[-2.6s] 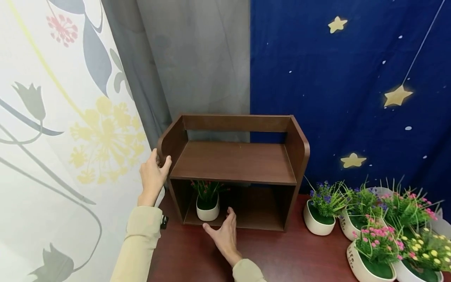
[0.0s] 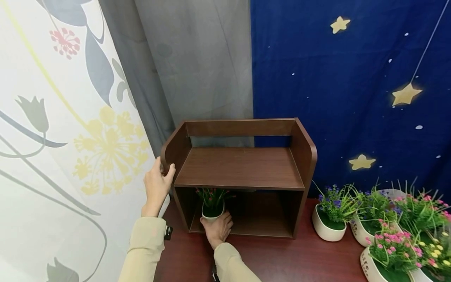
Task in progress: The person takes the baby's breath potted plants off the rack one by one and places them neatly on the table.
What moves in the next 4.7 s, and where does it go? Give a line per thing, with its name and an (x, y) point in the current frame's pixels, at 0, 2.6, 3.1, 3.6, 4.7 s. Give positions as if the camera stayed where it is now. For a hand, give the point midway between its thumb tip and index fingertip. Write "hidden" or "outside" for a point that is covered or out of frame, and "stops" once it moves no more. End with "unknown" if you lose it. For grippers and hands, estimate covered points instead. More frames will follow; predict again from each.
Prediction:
pink baby's breath plant in white pot: (213, 208) hidden hidden (341, 266) (341, 260)

